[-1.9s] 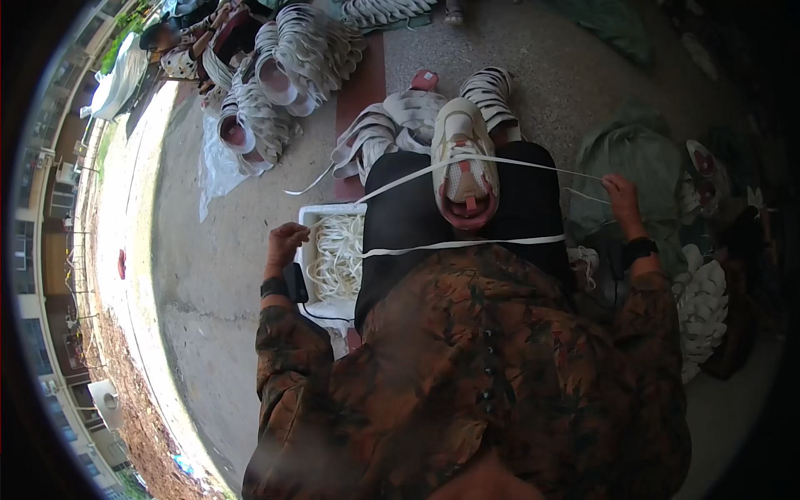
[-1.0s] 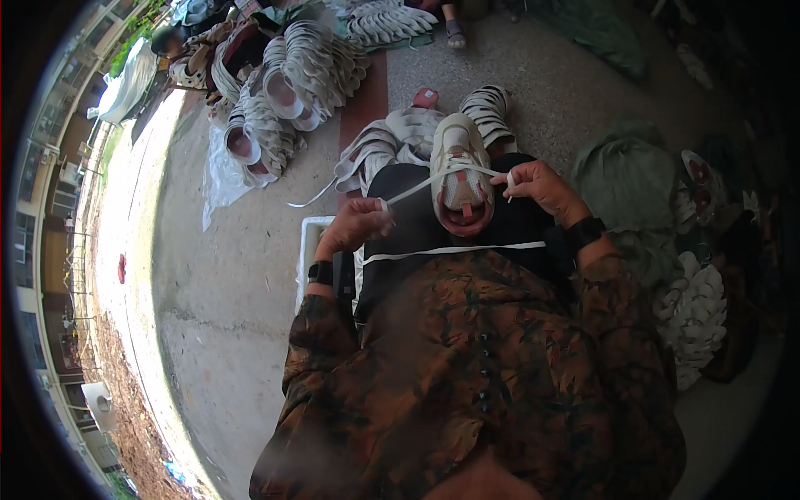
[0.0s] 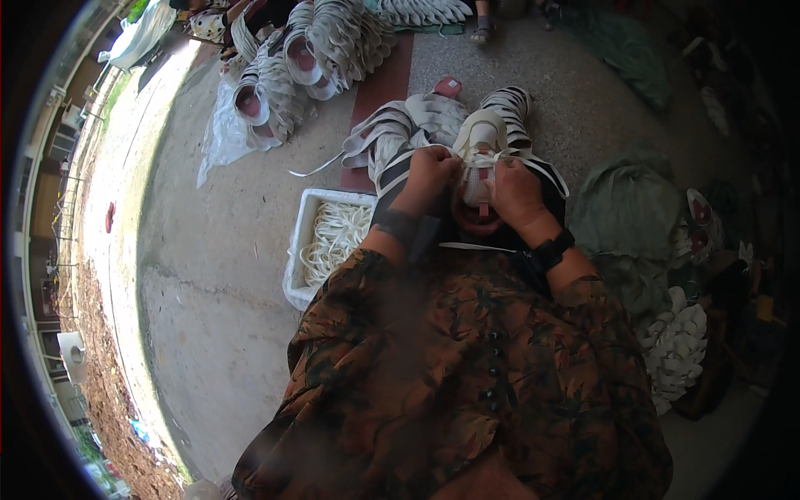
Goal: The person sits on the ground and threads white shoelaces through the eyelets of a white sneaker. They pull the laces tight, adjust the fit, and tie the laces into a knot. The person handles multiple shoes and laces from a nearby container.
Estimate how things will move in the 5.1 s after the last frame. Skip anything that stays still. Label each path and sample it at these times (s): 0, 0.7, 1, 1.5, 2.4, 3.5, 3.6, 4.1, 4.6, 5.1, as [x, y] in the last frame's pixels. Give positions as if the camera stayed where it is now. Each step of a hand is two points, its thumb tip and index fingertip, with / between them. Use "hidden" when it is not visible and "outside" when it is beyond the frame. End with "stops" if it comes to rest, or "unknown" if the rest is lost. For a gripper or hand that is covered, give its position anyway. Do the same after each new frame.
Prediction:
white sneaker upper with pink lining: [479, 169] [480, 149] [480, 148] [486, 169] stops
white shoelace: [481, 159] [481, 155] [478, 153] [498, 163] [483, 161] [491, 163] [493, 163] [490, 164] stops
left hand: [458, 163]/[455, 170] [470, 173]/[461, 172] [459, 172]/[458, 167] [485, 184]/[488, 172] [466, 184]/[468, 185] [461, 179]/[478, 172] [463, 182]/[480, 173] [462, 188]/[470, 182] [459, 182]/[455, 183] [464, 181]/[459, 178]
right hand: [498, 177]/[499, 171] [481, 168]/[482, 166] [470, 173]/[472, 168] [520, 194]/[527, 198] [503, 172]/[502, 169] [522, 170]/[519, 175] [525, 169]/[521, 173] unknown

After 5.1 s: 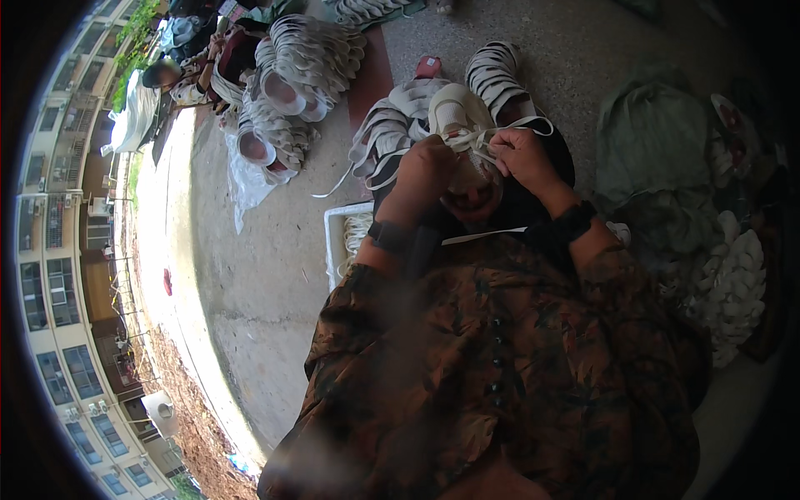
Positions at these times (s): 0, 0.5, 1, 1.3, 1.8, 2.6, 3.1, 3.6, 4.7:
white sneaker upper with pink lining: [466, 151] [467, 151] [466, 152] [468, 151] [467, 149] [463, 150] [462, 151] [456, 126] [454, 122]
white shoelace: [469, 141] [470, 140] [470, 142] [472, 141] [470, 140] [458, 143] [456, 142] [450, 143] [438, 144]
left hand: [453, 165]/[448, 163] [457, 171]/[458, 161] [457, 171]/[461, 160] [467, 171]/[460, 162] [449, 137]/[450, 140] [418, 139]/[418, 145] [445, 157]/[430, 143] [451, 177]/[446, 171] [441, 170]/[435, 165]
right hand: [492, 147]/[493, 157] [494, 147]/[495, 155] [493, 146]/[493, 154] [496, 146]/[495, 154] [492, 144]/[491, 152] [480, 146]/[482, 149] [473, 156]/[473, 153] [476, 154]/[474, 150] [470, 153]/[471, 146]

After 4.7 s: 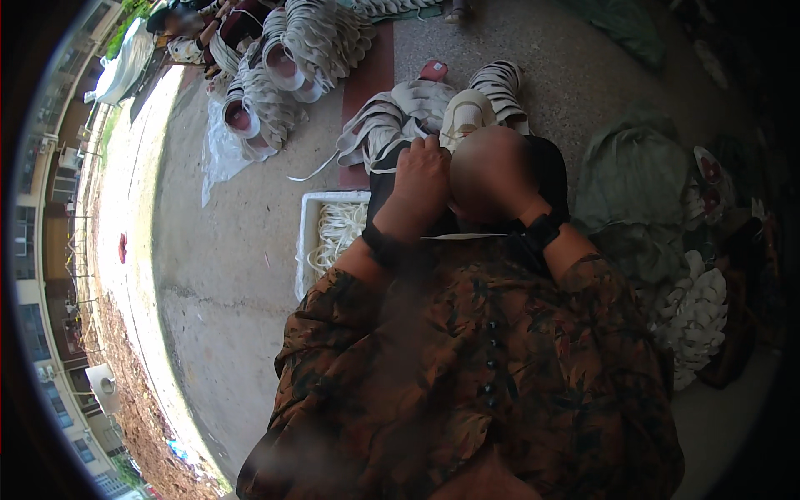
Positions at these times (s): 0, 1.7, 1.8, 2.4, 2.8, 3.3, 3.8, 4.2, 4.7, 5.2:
white sneaker upper with pink lining: [468, 125] [473, 156] stops
white shoelace: [448, 142] [472, 150] [472, 149] [471, 151] [473, 153] [474, 147] stops
left hand: [447, 168]/[441, 163] [455, 157]/[454, 149] [456, 160]/[455, 150] [431, 152]/[430, 145] [434, 161]/[423, 148] [460, 166]/[456, 165] [461, 161]/[455, 162] stops
right hand: [476, 158]/[479, 151] [482, 139]/[482, 149] [482, 137]/[481, 149] [514, 154]/[516, 151] [514, 174]/[517, 155] [490, 157]/[494, 152] [486, 158]/[489, 152] [488, 154]/[488, 150] [499, 167]/[495, 161] [482, 154]/[478, 148]

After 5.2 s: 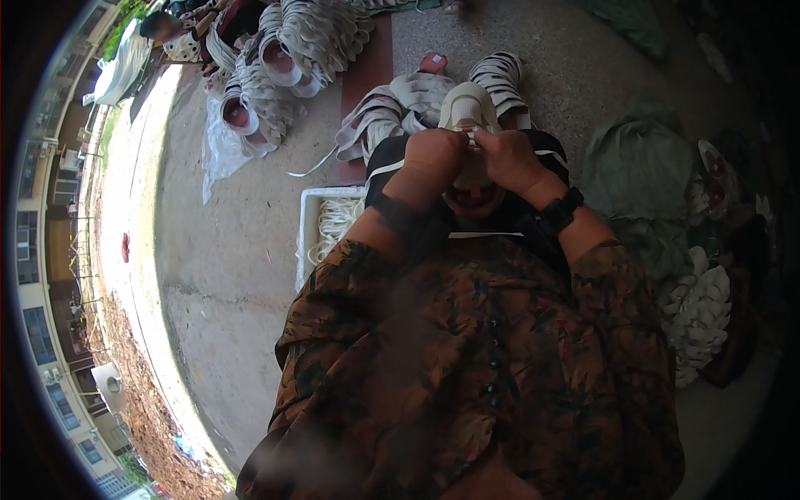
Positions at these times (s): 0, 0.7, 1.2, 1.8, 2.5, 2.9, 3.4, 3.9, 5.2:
left hand: [463, 154]/[454, 152] [455, 155]/[449, 154] [443, 160]/[442, 150] [440, 154]/[438, 152] [427, 160]/[429, 158] [308, 221]/[308, 222] [319, 241]/[312, 248] [443, 156]/[443, 160] [449, 149]/[443, 153]
right hand: [481, 148]/[477, 142] [484, 165]/[483, 148] [501, 144]/[497, 142] [487, 151]/[490, 138] [490, 148]/[499, 146] [614, 184]/[613, 184] [643, 242]/[644, 240] [500, 151]/[505, 151] [496, 158]/[497, 158]

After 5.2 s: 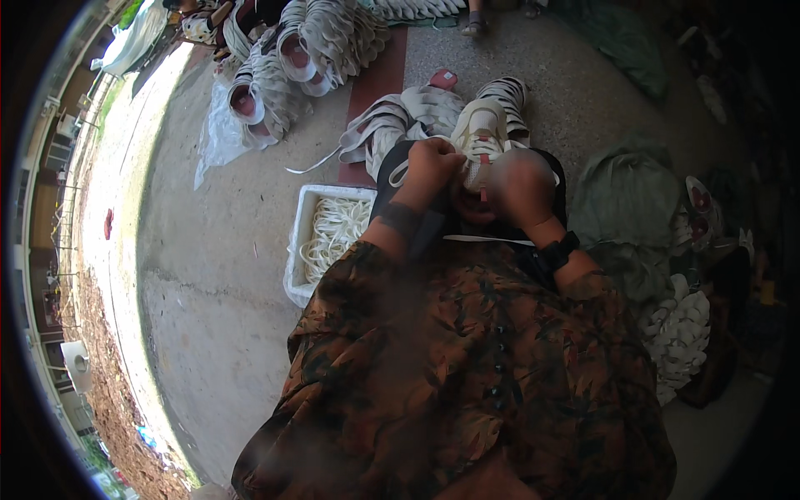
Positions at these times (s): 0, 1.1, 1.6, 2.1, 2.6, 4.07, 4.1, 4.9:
white shoelace: [482, 149] [500, 151] [497, 150] [480, 163] stops
left hand: [461, 157]/[454, 161] [498, 193]/[488, 188] [495, 183]/[484, 178] [305, 195]/[303, 199] [432, 165]/[435, 150] [331, 189]/[330, 187] [327, 192]/[326, 191] [451, 166]/[446, 173]
right hand: [504, 171]/[505, 171] [535, 154]/[541, 159] [528, 169]/[532, 178] [612, 234]/[615, 238] [506, 170]/[511, 161] [621, 196]/[625, 197] [623, 196]/[627, 197] [506, 172]/[512, 171]

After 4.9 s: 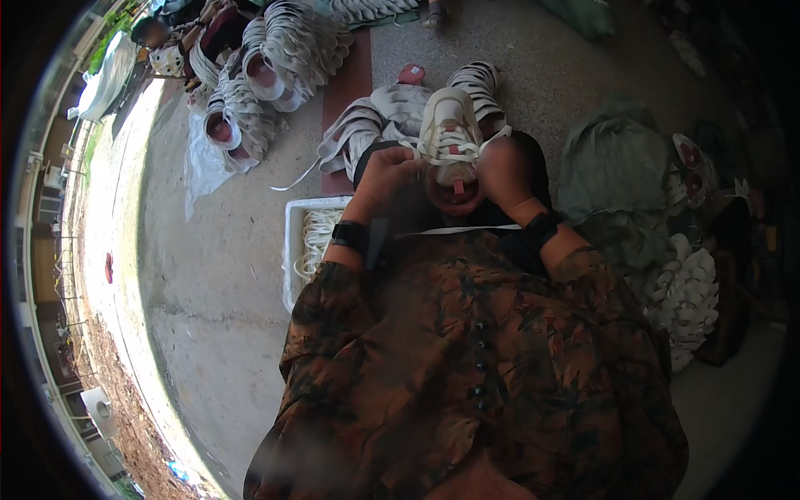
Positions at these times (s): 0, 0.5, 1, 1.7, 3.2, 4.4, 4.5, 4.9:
white sneaker upper with pink lining: [451, 151] [452, 150] [453, 147] [450, 132] [460, 152] [619, 58] [632, 55] [454, 138]
white shoelace: [450, 149] [453, 147] [458, 145] [462, 144] [473, 136] [644, 47] [661, 45] [470, 127]
white sneaker upper with pink tongue tab: hidden hidden hidden hidden hidden [346, 167] [359, 161] [307, 144]
left hand: [422, 163]/[419, 170] [424, 160]/[423, 171] [435, 162]/[428, 167] [427, 171]/[423, 172] [410, 185]/[406, 185] [355, 182]/[350, 174] [350, 176]/[346, 167] [304, 167]/[301, 160]
right hand: [480, 159]/[486, 157] [473, 174]/[484, 171] [481, 164]/[488, 165] [440, 170]/[438, 168] [489, 191]/[489, 180] [595, 99]/[610, 94] [599, 96]/[612, 93] [468, 190]/[462, 186]

